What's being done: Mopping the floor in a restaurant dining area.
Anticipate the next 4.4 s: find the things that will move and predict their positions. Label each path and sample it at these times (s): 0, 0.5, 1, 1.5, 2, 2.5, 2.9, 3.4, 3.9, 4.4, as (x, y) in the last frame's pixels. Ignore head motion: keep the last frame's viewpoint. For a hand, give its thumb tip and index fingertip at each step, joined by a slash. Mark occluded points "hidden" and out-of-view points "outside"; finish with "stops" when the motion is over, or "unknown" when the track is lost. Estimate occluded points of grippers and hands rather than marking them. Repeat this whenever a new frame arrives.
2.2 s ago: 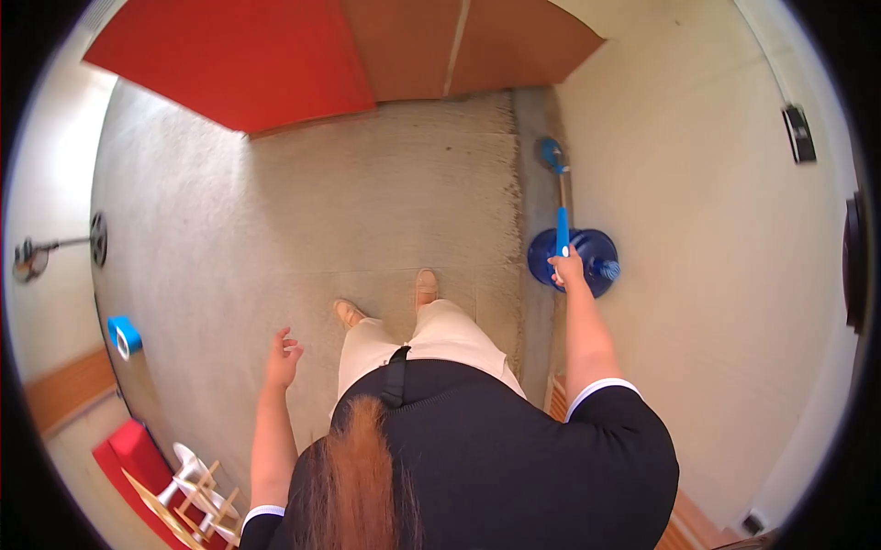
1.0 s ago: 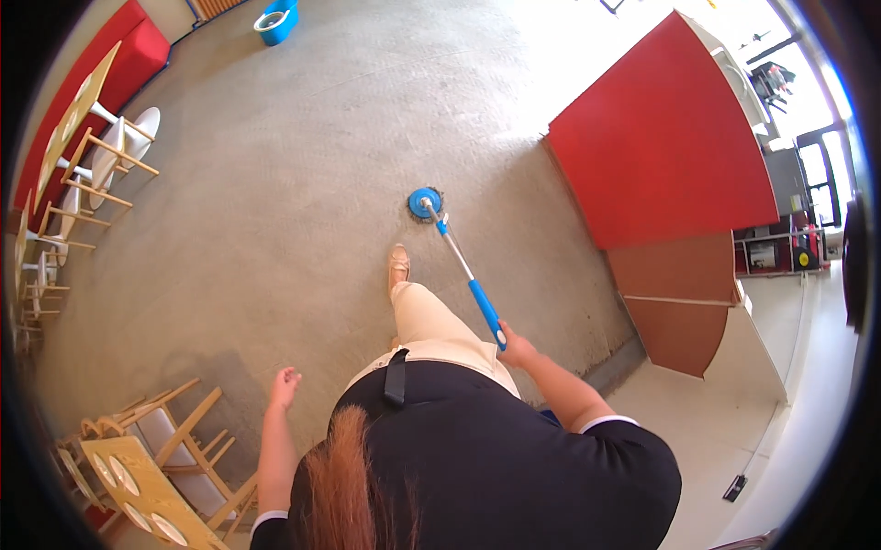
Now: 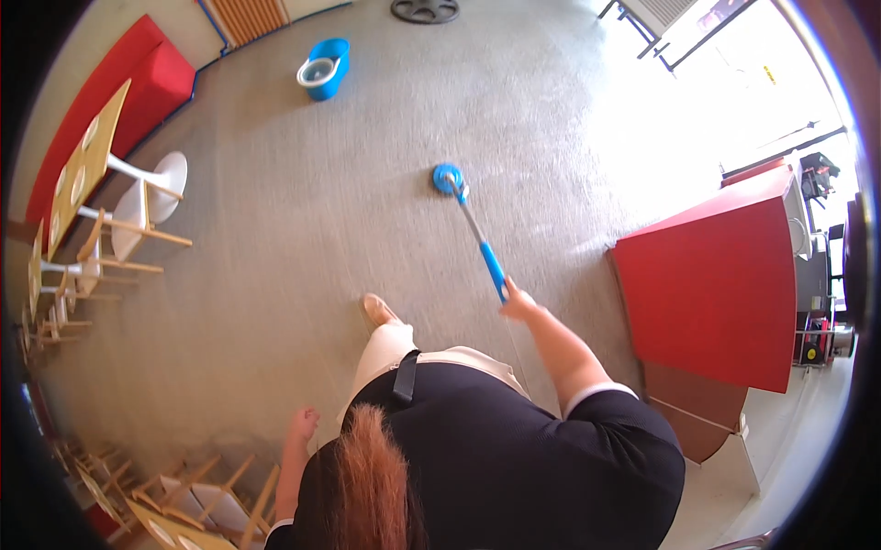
spin mop with blue handle and round head: (474, 225) (447, 218) (429, 77) (420, 42) (401, 101) (453, 54) (486, 22) (425, 57) (456, 10) (422, 14)
left hand: (320, 418)/(314, 412) (269, 251)/(267, 247) (262, 206)/(260, 207) (254, 136)/(254, 136) (273, 58)/(274, 59) (276, 61)/(275, 64) (314, 19)/(315, 21) (325, 14)/(325, 17) (299, 20)/(299, 23) (295, 29)/(295, 32)
right hand: (503, 310)/(508, 276) (477, 315)/(487, 289) (453, 126)/(456, 111) (441, 80)/(445, 74) (360, 145)/(375, 147) (424, 84)/(441, 84) (467, 39)/(480, 41) (383, 77)/(402, 76) (440, 31)/(452, 27) (426, 33)/(432, 30)

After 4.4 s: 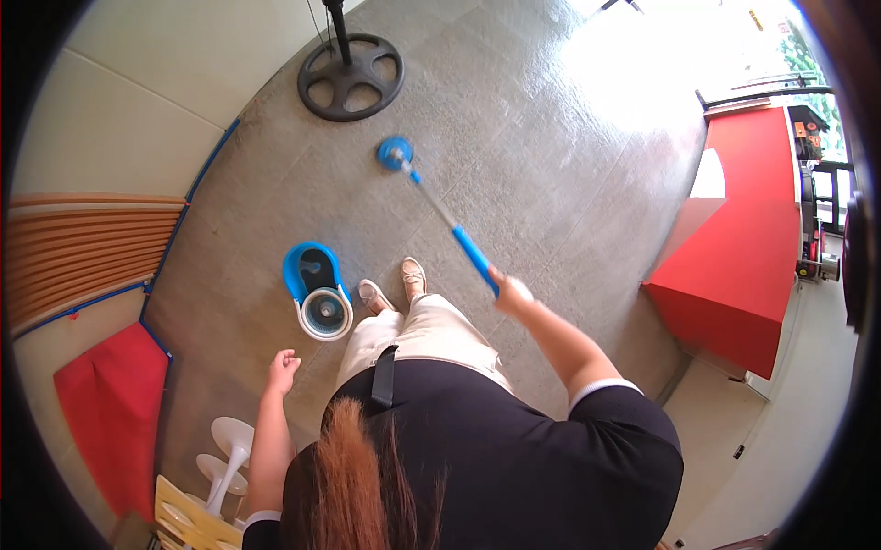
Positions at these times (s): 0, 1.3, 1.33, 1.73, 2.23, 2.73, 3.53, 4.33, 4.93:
spin mop with blue handle and round head: (440, 212) (466, 256) (466, 247) (453, 146) (492, 269) (459, 127) (462, 263) (329, 156) (416, 268)
left hand: (298, 360)/(293, 353) (307, 353)/(302, 345) (306, 356)/(302, 348) (295, 360)/(290, 353) (309, 342)/(305, 335) (321, 385)/(314, 379) (328, 323)/(321, 316) (335, 410)/(326, 406) (311, 410)/(307, 404)
right hand: (500, 299)/(491, 268) (497, 348)/(502, 329) (495, 330)/(499, 311) (490, 209)/(489, 190) (530, 356)/(538, 334) (494, 190)/(491, 170) (534, 330)/(532, 308) (383, 188)/(377, 173) (493, 332)/(492, 303)

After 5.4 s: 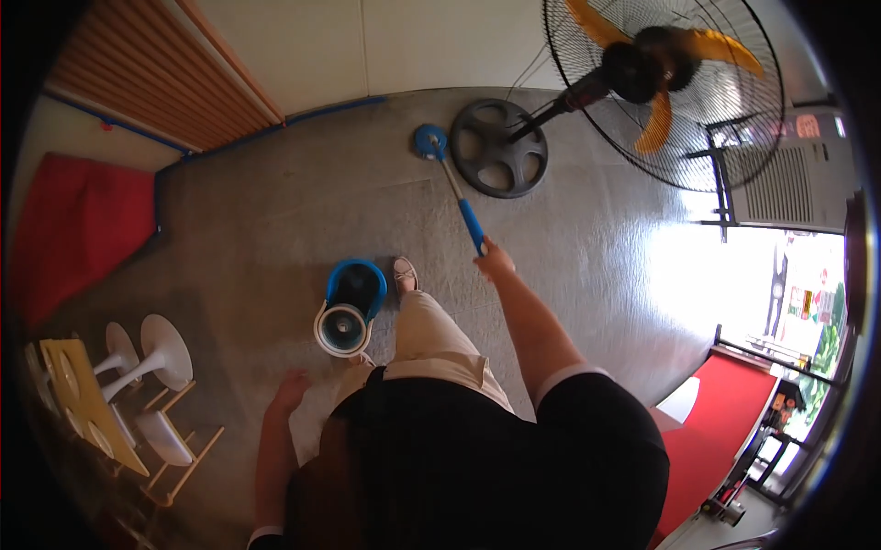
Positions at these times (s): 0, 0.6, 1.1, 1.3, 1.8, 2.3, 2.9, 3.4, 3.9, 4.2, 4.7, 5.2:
spin mop with blue handle and round head: (456, 188) (464, 201) (475, 280) (460, 236) (485, 236) (470, 219) (471, 120) (498, 85) (516, 121) (507, 164) (435, 205) (476, 322)
left hand: (310, 381)/(306, 371) (331, 406)/(323, 400) (350, 421)/(341, 414) (342, 429)/(333, 422) (353, 431)/(345, 425) (344, 433)/(337, 428) (330, 388)/(325, 383) (314, 284)/(309, 277) (279, 106)/(277, 108) (400, 92)/(406, 90) (403, 216)/(432, 217) (423, 321)/(436, 327)
right hand: (477, 262)/(487, 236) (509, 277)/(507, 248) (515, 355)/(516, 327) (497, 301)/(498, 270) (573, 253)/(563, 225) (558, 159)/(568, 146) (503, 10)/(512, 10) (505, 29)/(498, 29) (585, 195)/(590, 186) (537, 263)/(547, 254) (422, 229)/(422, 226) (455, 315)/(449, 320)

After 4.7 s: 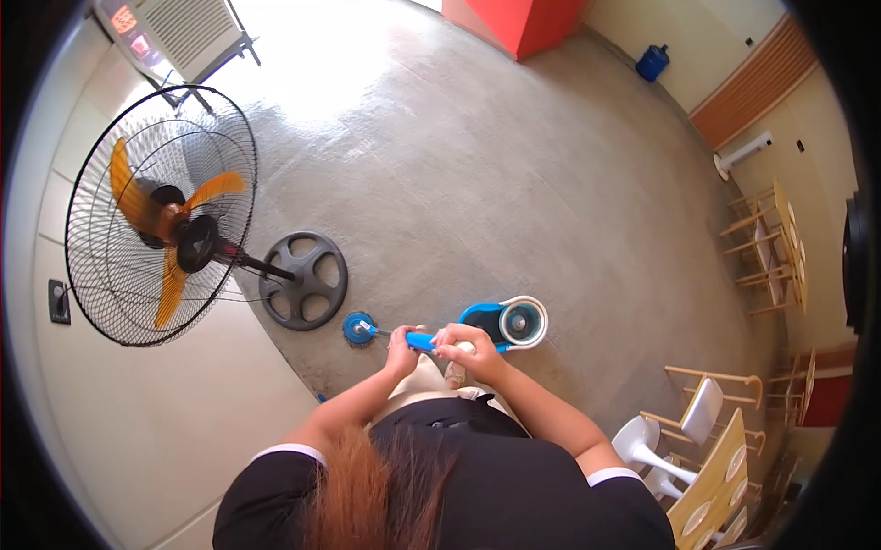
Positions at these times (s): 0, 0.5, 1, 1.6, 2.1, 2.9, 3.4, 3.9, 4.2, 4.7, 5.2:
spin mop with blue handle and round head: (410, 338) (479, 256) (414, 305) (468, 248) (595, 285) (610, 370) (583, 372) (575, 372) (560, 368) (547, 369) (565, 336)
blue mop bucket with white spinner: (504, 324) (504, 324) (504, 324) (504, 324) (504, 324) (504, 324) (504, 324) (504, 324) (504, 324) (504, 324) (529, 319)
left hand: (426, 349)/(414, 327) (497, 288)/(496, 275) (436, 332)/(434, 315) (481, 278)/(484, 265) (590, 328)/(600, 307) (588, 397)/(601, 384) (559, 395)/(569, 383) (553, 397)/(566, 386) (536, 389)/(550, 380) (522, 385)/(535, 379) (480, 321)/(491, 302)
right hand: (444, 351)/(441, 350) (491, 295)/(497, 297) (463, 299)/(461, 299) (488, 278)/(490, 274) (775, 321)/(755, 309) (721, 416)/(713, 409) (655, 421)/(649, 418) (646, 431)/(638, 427) (615, 413)/(612, 415) (588, 411)/(583, 412) (558, 377)/(559, 381)

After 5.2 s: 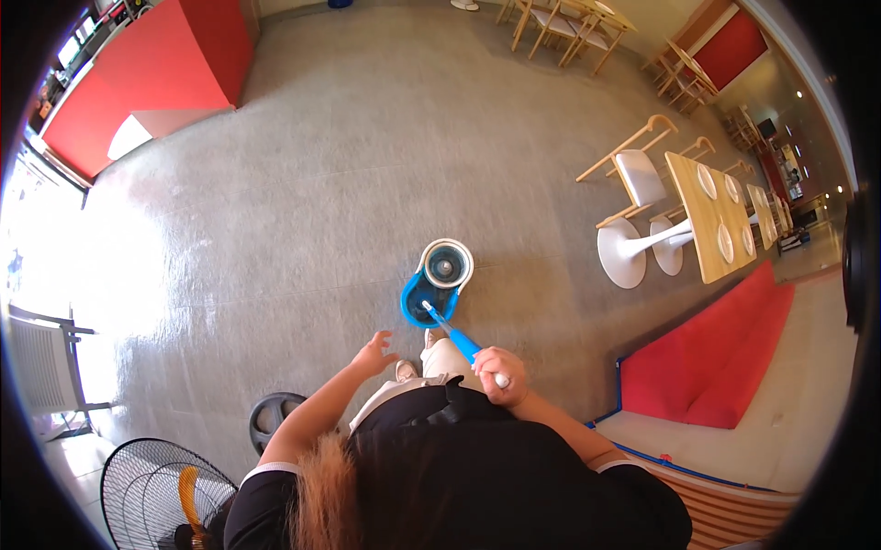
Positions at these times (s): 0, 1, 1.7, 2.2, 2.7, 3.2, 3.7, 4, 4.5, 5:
spin mop with blue handle and round head: (454, 334) (447, 108) (452, 82) (440, 67) (453, 62) (477, 31) (488, 12) (488, 4) (498, 4) (497, 5)
blue mop bucket with white spinner: (438, 283) (436, 136) (426, 110) (427, 92) (445, 68) (469, 50) (477, 39) (476, 32) (481, 29) (484, 25)
left hand: (399, 359)/(390, 336) (333, 263)/(325, 259) (292, 162)/(289, 162) (299, 142)/(296, 145) (314, 123)/(312, 124) (358, 70)/(355, 73) (352, 49)/(348, 53) (376, 10)/(374, 12) (398, 11)/(395, 14) (419, 1)/(417, 3)
right hand: (485, 367)/(489, 370) (446, 124)/(449, 122) (484, 82)/(485, 84) (459, 72)/(460, 74) (456, 77)/(460, 76) (480, 40)/(483, 40) (493, 13)/(496, 13) (494, 2)/(496, 4) (512, 2)/(514, 5) (503, 4)/(509, 6)

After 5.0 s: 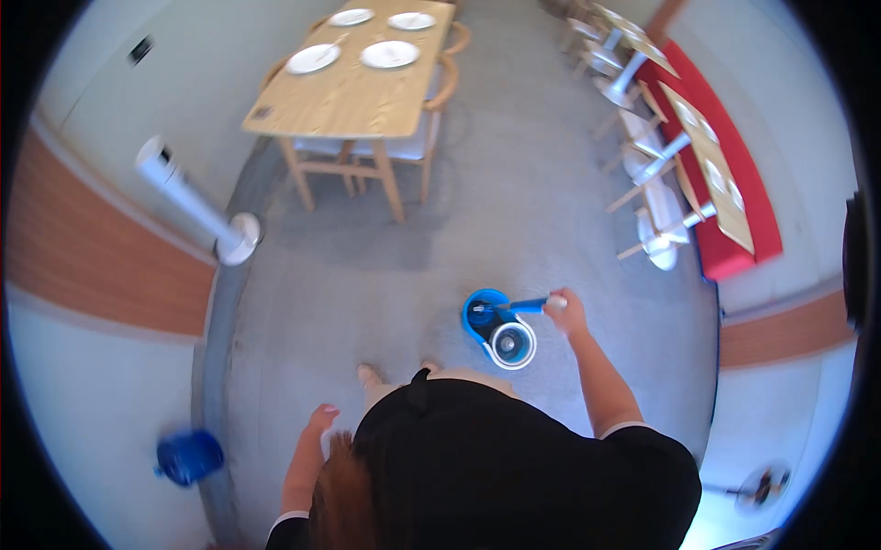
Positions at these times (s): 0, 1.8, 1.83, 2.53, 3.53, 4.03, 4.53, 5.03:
spin mop with blue handle and round head: (511, 307) (428, 341) (421, 342) (275, 320) (258, 277) (262, 294) (249, 301) (199, 283)
blue mop bucket with white spinner: (498, 329) (429, 305) (421, 303) (259, 303) (247, 292) (288, 313) (302, 309) (302, 309)
left hand: (337, 411)/(333, 409) (454, 375)/(460, 370) (446, 373)/(451, 369) (307, 413)/(292, 401) (402, 387)/(398, 395) (492, 372)/(493, 380) (514, 344)/(517, 349) (522, 361)/(525, 367)
right hand: (544, 309)/(553, 298) (479, 393)/(469, 366) (471, 391)/(460, 365) (326, 322)/(309, 310) (297, 258)/(285, 259) (251, 267)/(243, 271) (205, 292)/(201, 285) (111, 245)/(108, 244)

